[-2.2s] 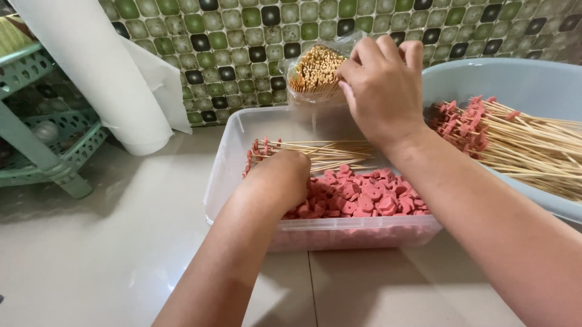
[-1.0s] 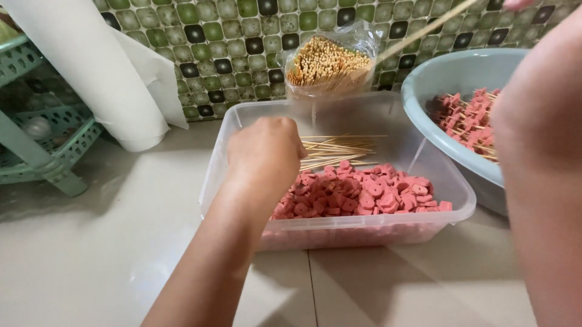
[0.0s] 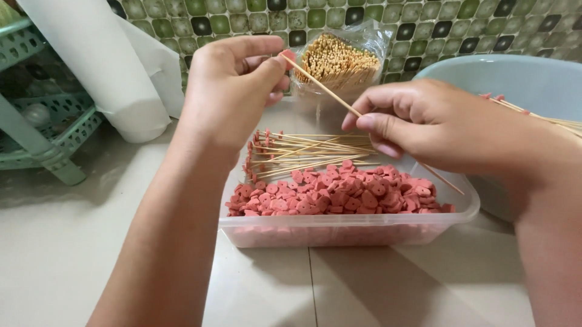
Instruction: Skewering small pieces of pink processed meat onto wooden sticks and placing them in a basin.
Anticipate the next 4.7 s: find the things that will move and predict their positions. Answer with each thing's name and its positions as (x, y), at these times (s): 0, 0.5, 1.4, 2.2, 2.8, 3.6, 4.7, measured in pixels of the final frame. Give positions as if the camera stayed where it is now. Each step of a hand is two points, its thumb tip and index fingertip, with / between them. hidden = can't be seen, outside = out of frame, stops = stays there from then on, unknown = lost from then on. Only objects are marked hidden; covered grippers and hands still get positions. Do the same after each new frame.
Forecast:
wooden skewer: (368, 121) (386, 139) (337, 158) (341, 158) hidden hidden hidden
pink meat slice: (287, 59) (293, 79) (280, 150) hidden hidden hidden hidden
left hand: (286, 58)/(293, 50) (287, 83)/(286, 49) (299, 167)/(268, 160) (315, 200)/(316, 201) (306, 190)/(304, 188) (294, 183)/(294, 189) (292, 171)/(301, 176)
right hand: (362, 122)/(353, 143) (362, 130)/(376, 160) (355, 158)/(346, 164) (354, 158)/(353, 166) (331, 146)/(329, 142) (304, 66)/(310, 73) outside/(428, 6)

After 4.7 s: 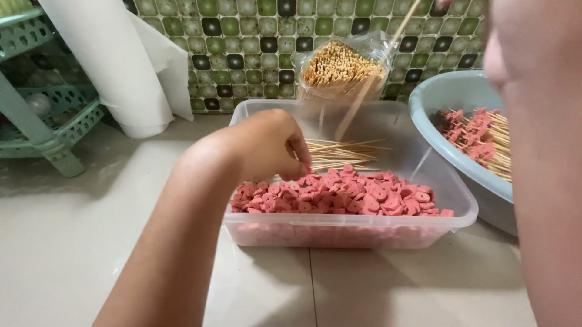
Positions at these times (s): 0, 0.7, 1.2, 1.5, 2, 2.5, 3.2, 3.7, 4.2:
wooden skewer: (382, 62) (323, 119) (321, 135) (322, 138) (325, 138) (327, 123) hidden hidden hidden
pink meat slice: (306, 169) (276, 112) (252, 66) (250, 71) (258, 83) (254, 90) hidden hidden hidden
left hand: (299, 170)/(307, 176) (272, 68)/(274, 77) (249, 69)/(255, 67) (245, 75)/(251, 74) (255, 111)/(259, 56) (272, 137)/(256, 125) (317, 196)/(321, 200) (312, 189)/(319, 189) (323, 198)/(320, 196)
right hand: outside/(439, 18) (331, 136)/(332, 153) (326, 144)/(332, 161) (327, 148)/(334, 163) (329, 148)/(333, 160) (345, 139)/(337, 148) (326, 73)/(319, 75) (317, 46)/(324, 54) unknown

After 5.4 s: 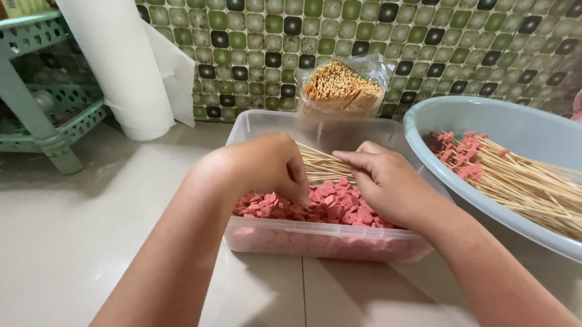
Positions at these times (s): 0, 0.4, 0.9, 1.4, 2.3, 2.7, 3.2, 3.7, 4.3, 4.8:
wooden skewer: (335, 159) (329, 156) (330, 159) (329, 160) (330, 160) (332, 161) (317, 132) hidden hidden hidden
pink meat slice: hidden hidden (280, 136) (277, 133) (283, 135) (286, 136) (260, 127) hidden hidden hidden
left hand: (302, 197)/(307, 194) (279, 138)/(282, 121) (274, 136)/(269, 118) (270, 133)/(267, 117) (288, 144)/(287, 140) (293, 146)/(278, 124) (326, 202)/(311, 187) (317, 203)/(307, 205) stops
right hand: (360, 171)/(335, 158) (348, 171)/(326, 157) (349, 171)/(327, 161) (350, 173)/(326, 163) (352, 174)/(327, 163) (354, 174)/(327, 160) (348, 147)/(330, 157) (317, 123)/(309, 124) (322, 115)/(306, 103) (387, 41)/(384, 43)

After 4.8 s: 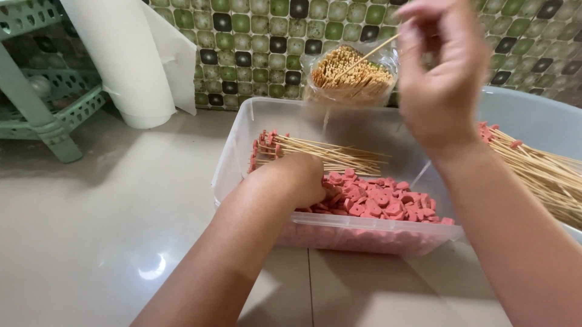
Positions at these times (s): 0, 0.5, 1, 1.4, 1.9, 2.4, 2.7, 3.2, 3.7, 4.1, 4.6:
wooden skewer: (366, 56) (442, 76) (399, 145) (393, 136) (397, 124) (399, 125) (398, 125) (402, 123) (342, 139) hidden hidden
pink meat slice: hidden hidden hidden hidden (305, 99) (310, 97) (312, 98) (316, 99) (279, 137) hidden hidden
left hand: (320, 192)/(309, 199) (299, 203)/(306, 194) (298, 181)/(319, 168) (290, 135)/(304, 120) (306, 98)/(292, 80) (314, 99)/(302, 73) (314, 108)/(305, 66) (309, 116)/(307, 126) (318, 196)/(322, 195) (308, 194)/(315, 196) (288, 190)/(290, 189)
right hand: (406, 22)/(403, 23) (551, 22)/(538, 31) (461, 162)/(446, 158) (411, 145)/(389, 153) (415, 134)/(391, 138) (417, 133)/(391, 140) (411, 133)/(388, 138) (420, 127)/(399, 121) (365, 150)/(358, 157) (346, 123)/(335, 127) (324, 88)/(322, 84)

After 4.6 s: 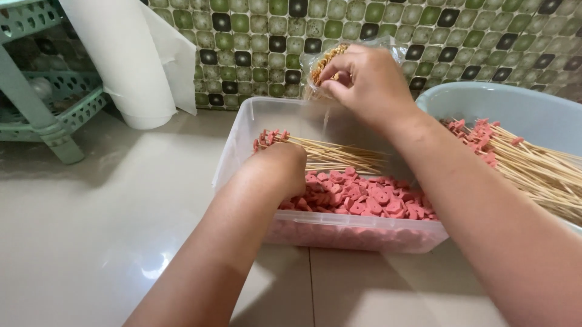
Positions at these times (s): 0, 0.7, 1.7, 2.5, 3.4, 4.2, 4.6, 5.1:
wooden skewer: hidden (410, 71) (350, 135) (351, 137) (351, 137) (337, 134) (320, 142) hidden
pink meat slice: hidden hidden (277, 89) (276, 89) (278, 92) (267, 117) (261, 125) hidden
left hand: (290, 188)/(292, 187) (292, 179)/(293, 174) (278, 90)/(269, 70) (279, 93)/(267, 62) (282, 80)/(287, 93) (316, 184)/(308, 168) (297, 189)/(298, 190) (296, 197)/(281, 190)
right hand: (325, 86)/(323, 82) outside/(468, 21) (367, 150)/(349, 150) (367, 152)/(352, 152) (370, 150)/(352, 152) (366, 148)/(345, 135) (342, 158)/(336, 158) (353, 82)/(339, 81)

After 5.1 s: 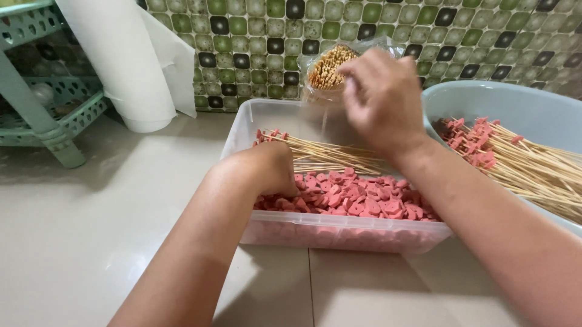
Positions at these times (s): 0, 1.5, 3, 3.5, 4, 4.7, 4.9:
wooden skewer: hidden (373, 77) hidden (331, 154) (352, 93) (341, 127) (341, 127)
left hand: (295, 197)/(280, 191) (287, 193)/(279, 193) (291, 189)/(296, 194) (284, 178)/(296, 190) (297, 153)/(304, 160) (268, 86)/(257, 76) (268, 87)/(254, 74)
right hand: (350, 83)/(336, 82) (378, 78)/(371, 75) unknown

